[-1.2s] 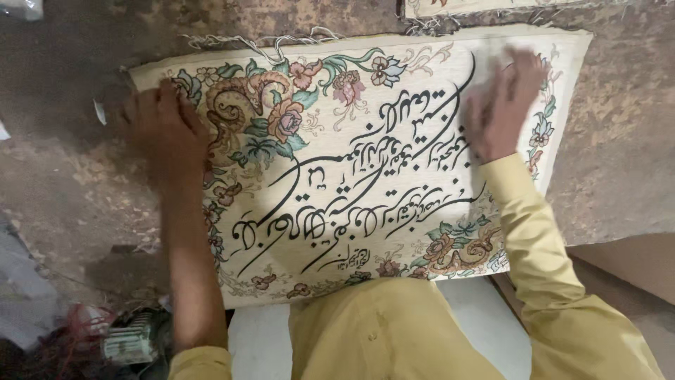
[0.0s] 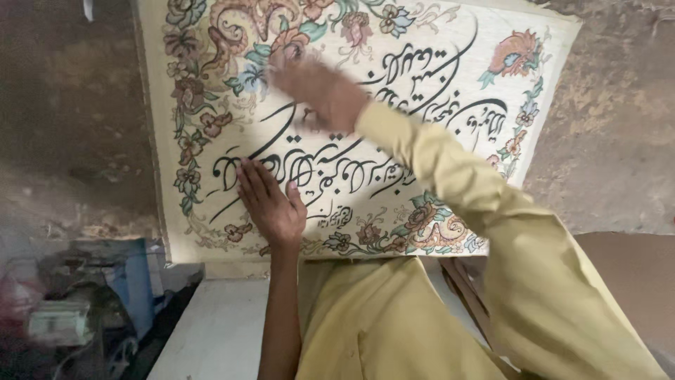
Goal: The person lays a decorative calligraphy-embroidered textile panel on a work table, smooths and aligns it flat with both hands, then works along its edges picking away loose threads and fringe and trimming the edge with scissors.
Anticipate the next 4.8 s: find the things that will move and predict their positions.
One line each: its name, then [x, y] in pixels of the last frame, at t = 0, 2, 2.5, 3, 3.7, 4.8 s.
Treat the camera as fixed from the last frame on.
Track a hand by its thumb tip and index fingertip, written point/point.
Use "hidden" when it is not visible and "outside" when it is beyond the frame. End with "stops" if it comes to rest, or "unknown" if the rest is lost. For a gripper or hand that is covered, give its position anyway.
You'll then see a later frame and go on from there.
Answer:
cream calligraphy textile panel with floral border: [343, 132] [341, 128] [341, 125] [347, 121] [350, 123] [363, 138]
left hand: [290, 181]/[255, 161] [275, 182]/[240, 160] [274, 179]/[240, 158] [295, 131]/[275, 108] [356, 47]/[346, 31] [228, 39]/[209, 7]
right hand: [298, 130]/[276, 75] [474, 110]/[465, 58] [448, 95]/[453, 40] [473, 50]/[489, 25] [466, 73]/[511, 45] [498, 83]/[529, 65]

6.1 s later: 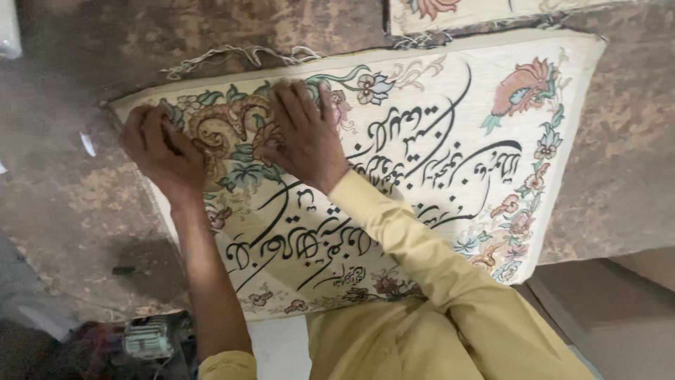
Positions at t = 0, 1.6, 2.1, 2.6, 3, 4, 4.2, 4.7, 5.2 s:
cream calligraphy textile panel with floral border: [369, 179] [357, 187] [342, 189] [342, 193] [357, 180] [359, 181] [352, 188] [344, 194] [341, 193]
left hand: [166, 125]/[165, 112] [253, 258]/[226, 246] [256, 258]/[229, 246] [259, 248]/[227, 239] [219, 149]/[186, 127] [213, 110]/[187, 88] [226, 155]/[189, 133] [258, 209]/[213, 183] [258, 207]/[214, 189]
right hand: [267, 153]/[282, 93] [238, 243]/[204, 207] unknown

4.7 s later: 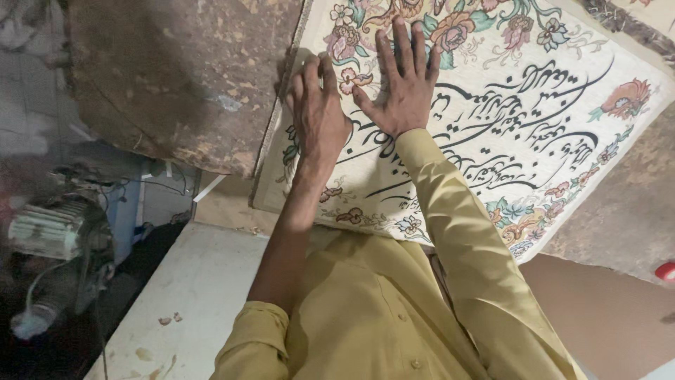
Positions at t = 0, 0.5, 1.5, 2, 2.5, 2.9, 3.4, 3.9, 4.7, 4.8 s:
cream calligraphy textile panel with floral border: [454, 127] [455, 124] [454, 125] [446, 125] [443, 122] [450, 124] [451, 122] [446, 118] [431, 110] [426, 110]
left hand: [340, 113]/[325, 58] [343, 110]/[322, 65] [309, 187]/[298, 157] [293, 206]/[289, 185] [287, 219]/[285, 198] [316, 177]/[302, 142] [353, 96]/[327, 50] [374, 49]/[369, 13] [552, 187]/[560, 147] [560, 194]/[569, 153]
right hand: [353, 87]/[380, 30] [356, 86]/[385, 29] [368, 76]/[399, 21] [373, 71]/[407, 16] [372, 70]/[406, 14] [367, 74]/[398, 20] [360, 84]/[390, 29] [384, 75]/[397, 32] [508, 182]/[545, 169] [507, 181]/[542, 169]

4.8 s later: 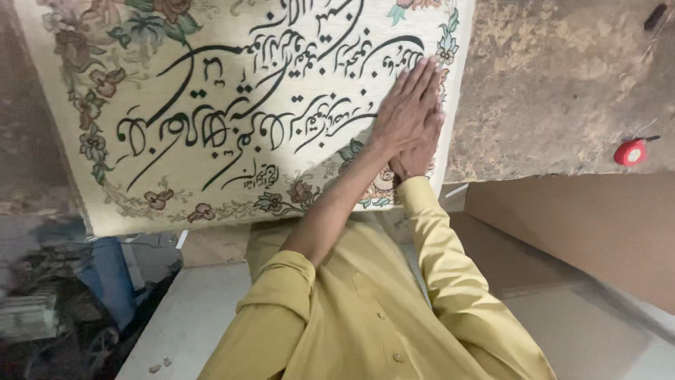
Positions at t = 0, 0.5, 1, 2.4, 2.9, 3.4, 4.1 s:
cream calligraphy textile panel with floral border: [269, 84] [278, 85] [282, 82] [277, 96] [277, 91] [276, 88] [270, 100]
left hand: [447, 113]/[438, 67] [283, 104]/[257, 66] [301, 92]/[271, 42] [299, 64]/[265, 23] [272, 53]/[227, 11] [269, 51]/outside [410, 56]/outside
right hand: [391, 122]/[423, 95] [396, 126]/[435, 96] [403, 124]/[441, 93] [389, 100]/[431, 69] [397, 96]/[438, 63] [398, 94]/[439, 61] [385, 102]/[427, 72]

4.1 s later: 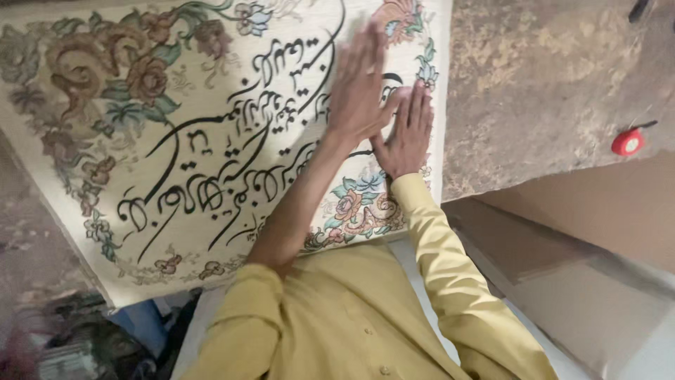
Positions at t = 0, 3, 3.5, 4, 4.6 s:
cream calligraphy textile panel with floral border: [258, 142] [298, 115] [247, 133] [247, 137] [234, 150]
right hand: [373, 125]/[411, 89] [403, 104]/[429, 67] [153, 171]/[132, 122] [156, 168]/[137, 117] [159, 159]/[137, 106]

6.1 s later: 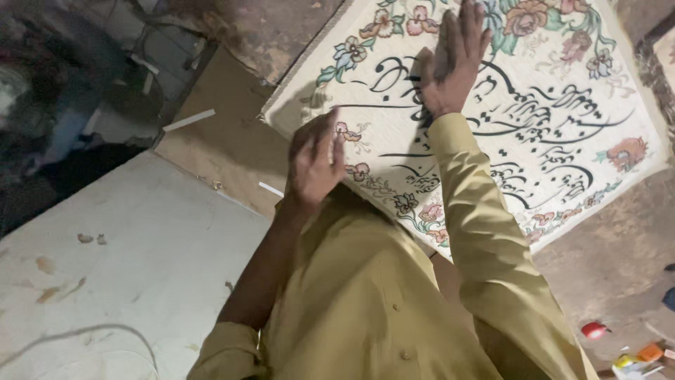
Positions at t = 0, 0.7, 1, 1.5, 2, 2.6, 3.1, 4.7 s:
cream calligraphy textile panel with floral border: [475, 116] [448, 105] [455, 113] [469, 113] [461, 116] [463, 116] [456, 119] [460, 121]
left hand: [341, 135]/[335, 106] [547, 238]/[574, 204] [521, 183]/[535, 145] [453, 69]/[448, 10] [449, 61]/[445, 7] [511, 134]/[515, 75] [520, 113]/[521, 62] [495, 5]/outside
right hand: [430, 51]/[449, 13] [498, 211]/[523, 207] [506, 213]/[533, 208] [517, 217]/[548, 211] [517, 219]/[547, 212] [500, 213]/[531, 208] [505, 215]/[535, 210] [514, 217]/[546, 213]

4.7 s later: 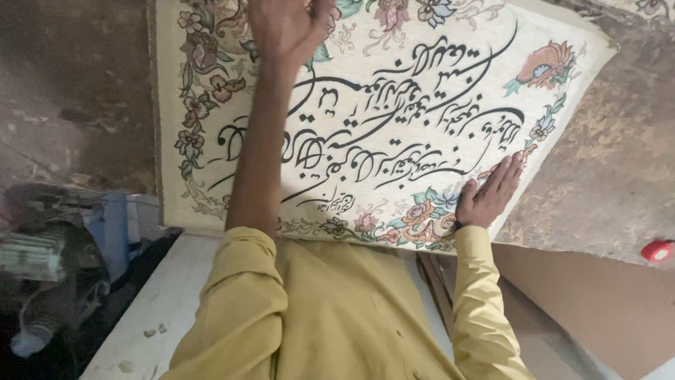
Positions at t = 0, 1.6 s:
left hand: outside [227, 15]/outside

